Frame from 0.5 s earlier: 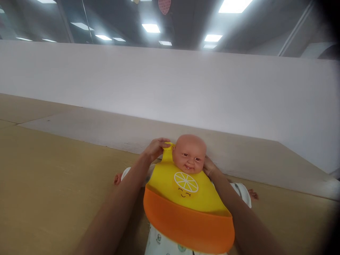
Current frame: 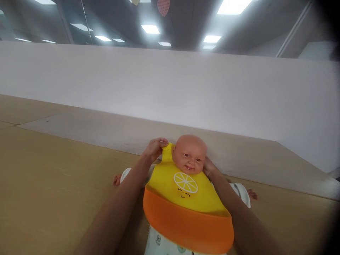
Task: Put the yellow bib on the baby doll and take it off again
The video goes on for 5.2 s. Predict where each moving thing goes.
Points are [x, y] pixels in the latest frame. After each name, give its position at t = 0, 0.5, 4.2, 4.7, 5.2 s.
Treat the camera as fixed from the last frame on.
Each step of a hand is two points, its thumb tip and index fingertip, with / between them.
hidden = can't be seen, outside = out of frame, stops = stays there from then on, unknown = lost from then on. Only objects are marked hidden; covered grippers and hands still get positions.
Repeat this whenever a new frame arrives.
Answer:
left hand: [168, 146]/[165, 144] [171, 147]/[171, 144] [167, 148]/[167, 149] [173, 148]/[171, 152] [173, 149]/[173, 151]

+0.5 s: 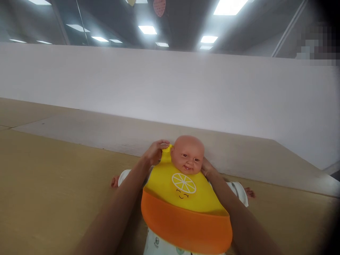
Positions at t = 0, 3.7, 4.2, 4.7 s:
left hand: [169, 148]/[169, 144] [165, 149]/[165, 150] [171, 148]/[169, 153] [171, 150]/[171, 151]

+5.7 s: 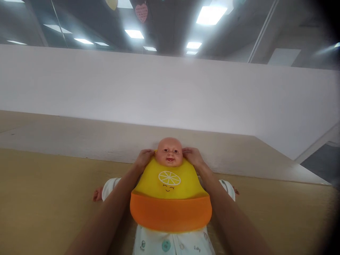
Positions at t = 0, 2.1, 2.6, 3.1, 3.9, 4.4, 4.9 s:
yellow bib with orange pocket: [171, 193] [173, 203] stops
baby doll in white pajamas: [171, 216] [173, 251] stops
right hand: [182, 154]/[180, 155] outside outside outside outside outside outside

